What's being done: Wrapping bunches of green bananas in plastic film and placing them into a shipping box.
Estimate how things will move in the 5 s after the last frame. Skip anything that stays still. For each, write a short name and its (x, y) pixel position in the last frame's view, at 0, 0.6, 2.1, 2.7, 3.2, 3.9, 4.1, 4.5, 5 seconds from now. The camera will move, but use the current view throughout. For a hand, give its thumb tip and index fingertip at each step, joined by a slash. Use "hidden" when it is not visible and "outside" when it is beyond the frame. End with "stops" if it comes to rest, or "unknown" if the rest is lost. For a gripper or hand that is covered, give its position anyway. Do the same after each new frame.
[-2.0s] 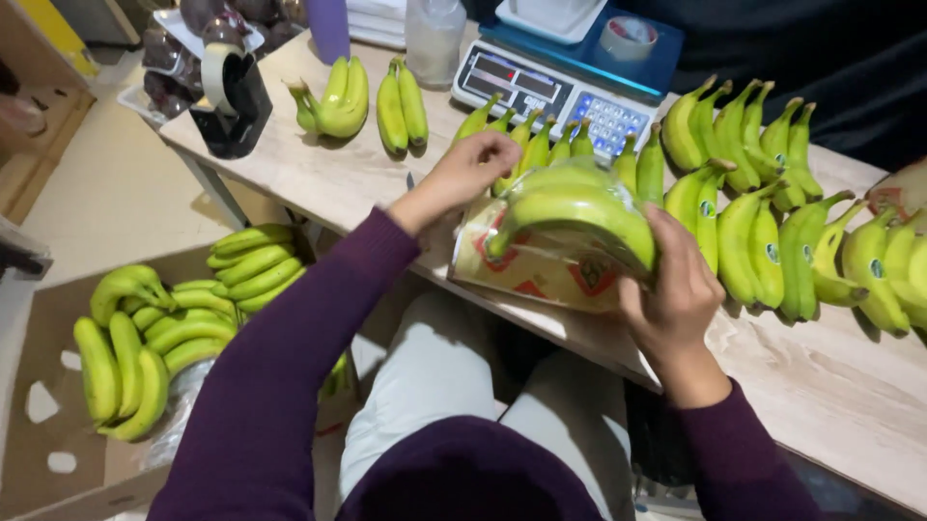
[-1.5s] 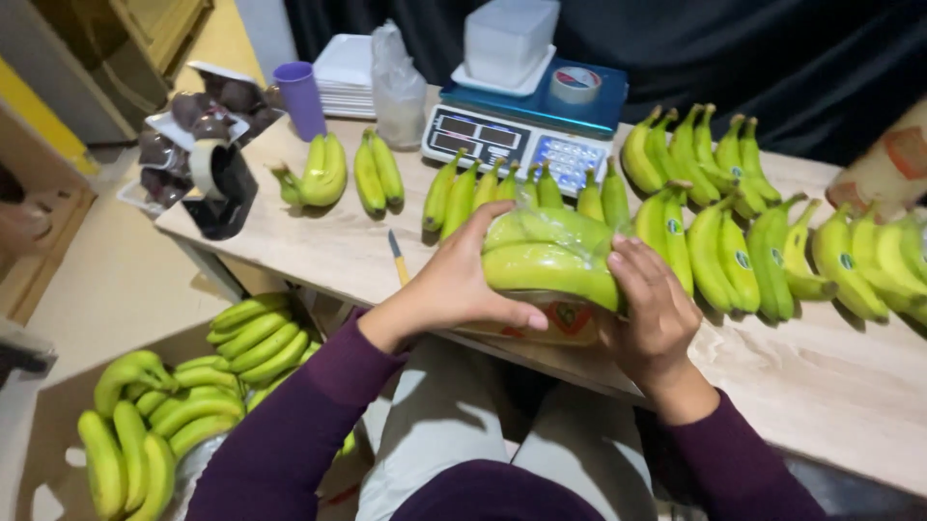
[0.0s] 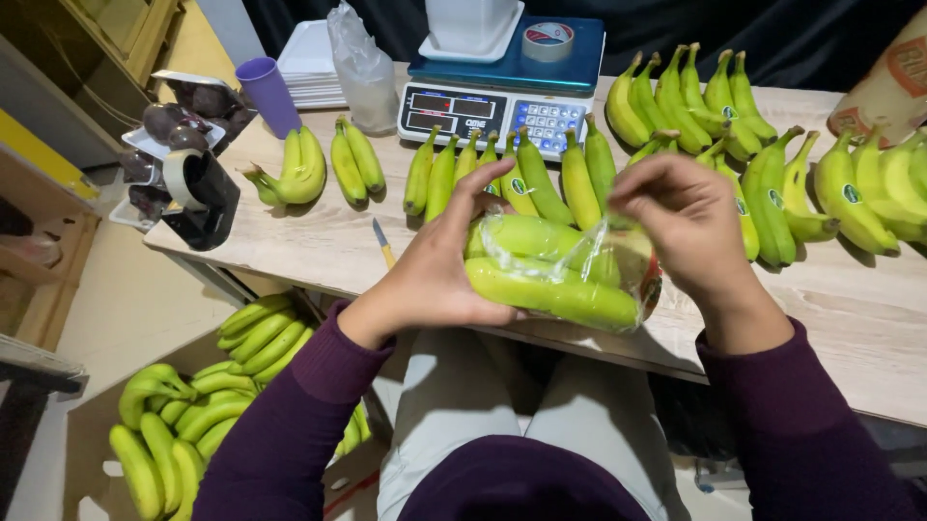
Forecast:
bunch of green bananas: (550, 269) (554, 262) (569, 284) (566, 245) (529, 211) (515, 220) (515, 220) (521, 192) (545, 167)
left hand: (517, 312)/(509, 164) (520, 303)/(510, 161) (528, 319)/(563, 236) (528, 283)/(543, 181) (522, 250)/(523, 145) (464, 116)/(459, 130) (471, 122)/(461, 136) (477, 200)/(500, 184) (500, 197)/(494, 165)
right hand: (618, 196)/(616, 194) (648, 176)/(640, 168) (564, 235)/(538, 243) (576, 214)/(564, 199) (567, 261)/(562, 155) (555, 261)/(555, 179) (535, 258)/(559, 184) (555, 236)/(555, 152) (557, 212)/(560, 146)

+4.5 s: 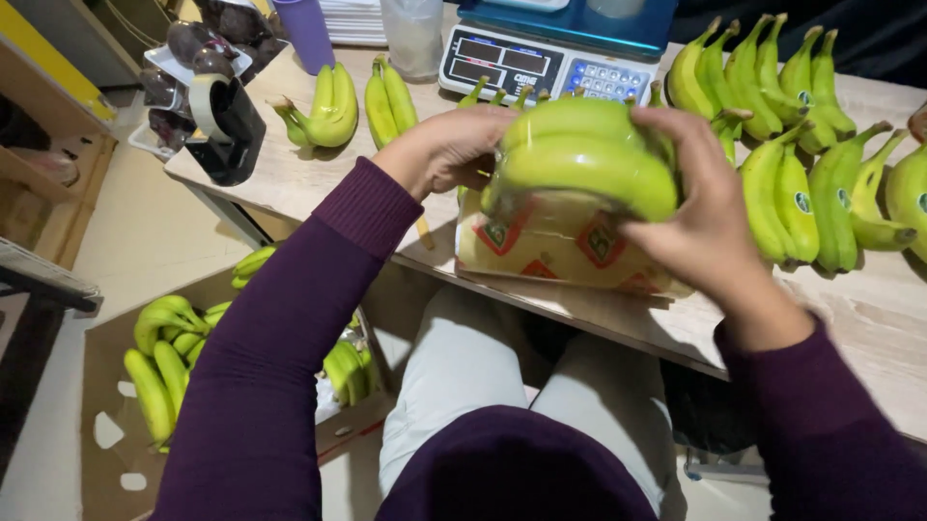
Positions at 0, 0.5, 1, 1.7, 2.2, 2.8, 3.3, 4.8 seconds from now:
bunch of green bananas: (582, 159) (616, 134) (608, 117) (611, 169) (613, 177) (618, 166) (606, 137) (592, 169)
left hand: (530, 163)/(555, 149) (557, 163)/(553, 126) (516, 177)/(513, 180) (482, 166)/(480, 166) (490, 195)/(523, 102) (546, 190)/(559, 91) (549, 184)/(531, 105) (526, 204)/(524, 79)
right hand: (615, 212)/(634, 117) (625, 186)/(633, 113) (606, 157)/(631, 96) (629, 143)/(620, 136) (630, 141)/(605, 151) (617, 127)/(570, 149) (681, 46)/(592, 109) (666, 139)/(620, 141)

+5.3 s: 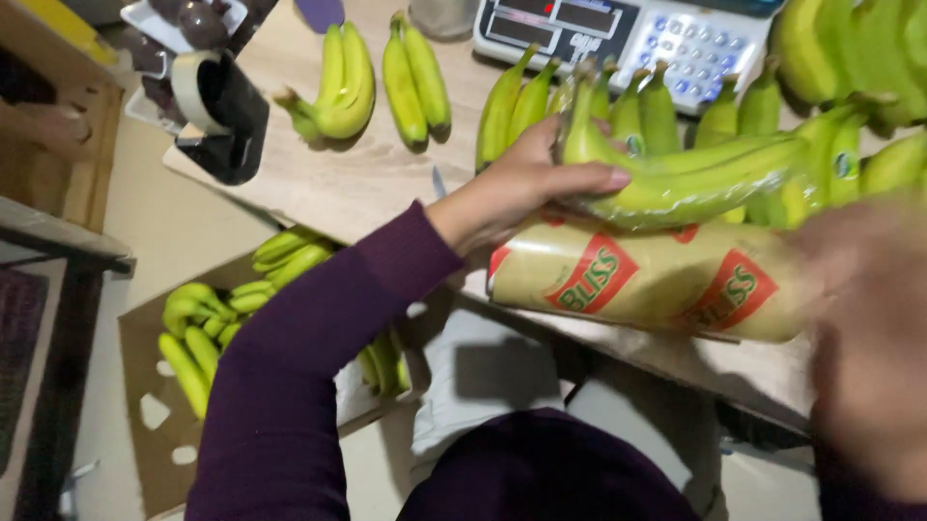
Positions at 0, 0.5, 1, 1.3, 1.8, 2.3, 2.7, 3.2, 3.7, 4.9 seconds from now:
bunch of green bananas: (674, 177) (666, 186) (668, 172) (658, 171) (657, 172) (663, 184) (656, 172) (642, 171) (640, 165) (646, 152)
knife with a wooden handle: (440, 187) (440, 187) (533, 295) (605, 380) (700, 312) (684, 271) (702, 236) (777, 234) hidden (599, 242)
left hand: (622, 179)/(612, 126) (618, 183)/(608, 129) (628, 182)/(604, 114) (610, 166)/(601, 126) (614, 146)/(599, 134) (627, 175)/(602, 130) (628, 173)/(585, 116) (591, 169)/(571, 133) (591, 162)/(567, 126) (606, 155)/(576, 116)
right hand: (859, 156)/(825, 124) (406, 297)/(389, 262) (430, 328)/(398, 296) (612, 419)/(594, 377) (735, 369)/(736, 357) (714, 332)/(713, 311) (721, 305)/(729, 277) (802, 295)/(809, 279) outside (617, 271)/(602, 229)

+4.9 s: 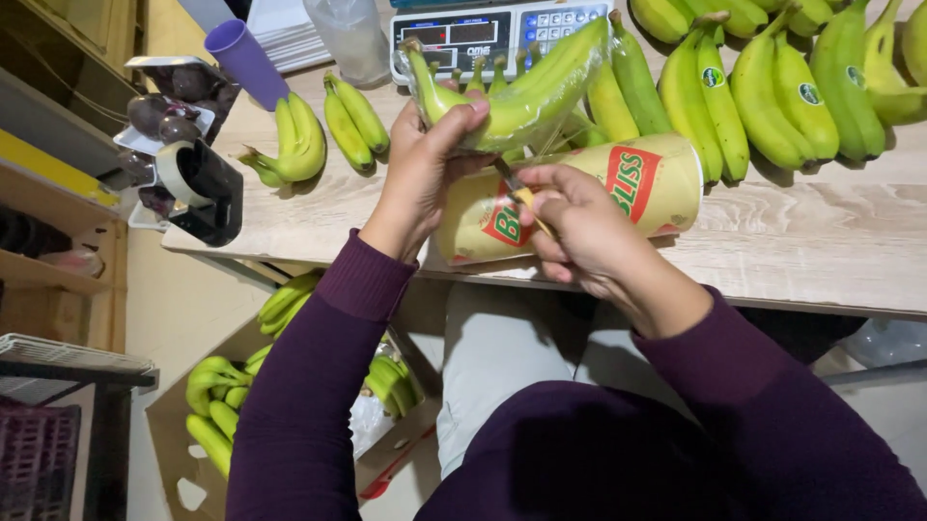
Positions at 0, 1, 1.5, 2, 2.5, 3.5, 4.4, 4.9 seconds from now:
bunch of green bananas: (514, 101) (476, 114) (553, 217) (556, 233) (605, 255) (630, 206) (626, 240) (505, 243)
knife with a wooden handle: (521, 194) (690, 217) (804, 188) (857, 216) stops
left hand: (480, 110)/(458, 93) (400, 121)/(396, 140) (486, 255)/(486, 194) (480, 267)/(491, 229) (519, 304)/(521, 227) (555, 277)/(546, 279) (529, 303)/(583, 225) (427, 241)/(489, 200)
right hand: (536, 208)/(516, 180) (712, 246)/(685, 215) (807, 199)/(837, 175) (692, 184)/(684, 197) (698, 187)/(651, 172) (710, 197)/(633, 181) (613, 305)/(673, 203) (655, 319)/(723, 243)

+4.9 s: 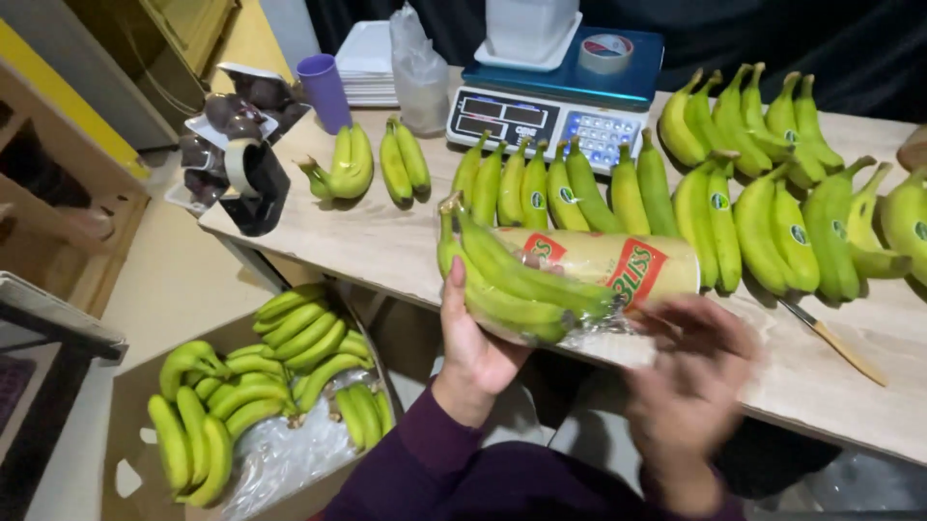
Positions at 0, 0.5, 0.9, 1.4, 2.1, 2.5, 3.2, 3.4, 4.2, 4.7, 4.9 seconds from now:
bunch of green bananas: (521, 282) (506, 235) (537, 101) (522, 99) (511, 106) (512, 115) (520, 111) (520, 115) (544, 99) stops
left hand: (456, 263)/(515, 244) (447, 207)/(502, 204) (485, 92)/(522, 84) (472, 90)/(505, 78) (470, 94)/(497, 89) (474, 90)/(494, 91) (468, 100)/(496, 102) (472, 103)/(503, 108) (479, 99)/(523, 104) (486, 103)/(527, 108) (486, 102)/(526, 109)
right hand: (641, 373)/(707, 319) (885, 309)/(879, 271) (694, 76)/(677, 83) (647, 92)/(639, 109) (595, 100)/(598, 101) (644, 94)/(642, 109) (610, 106)/(631, 91) (606, 109)/(621, 88) (638, 100)/(645, 82) (629, 90)/(631, 91) (624, 90)/(629, 88)

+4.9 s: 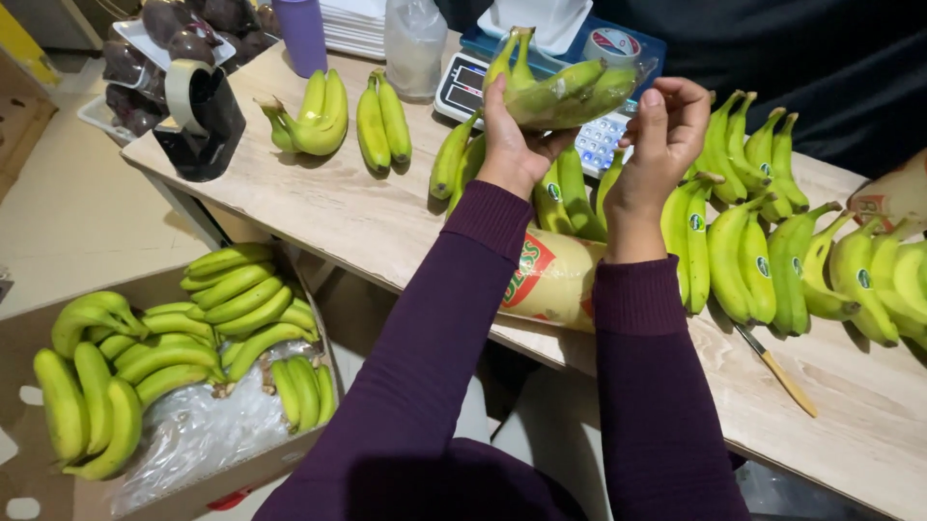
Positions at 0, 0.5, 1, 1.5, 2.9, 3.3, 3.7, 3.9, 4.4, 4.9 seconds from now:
bunch of green bananas: (562, 91) (563, 107) (550, 97) (540, 100) (532, 85) (535, 71) (489, 59) (505, 65) stops
left hand: (497, 76)/(533, 92) (505, 76)/(529, 93) (491, 80)/(518, 96) (485, 79)/(513, 98) (495, 76)/(532, 99) (510, 56)/(539, 66) (484, 55)/(508, 44) (500, 57)/(508, 47) (496, 51)/(510, 43) (480, 46)/(512, 41)
right hand: (654, 94)/(657, 92) (679, 90)/(675, 101) (617, 97)/(636, 92) (646, 91)/(651, 97) (588, 98)/(628, 77) (599, 106)/(621, 75) (647, 87)/(637, 89) (630, 86)/(629, 94) (627, 93)/(630, 104) (613, 90)/(612, 107)

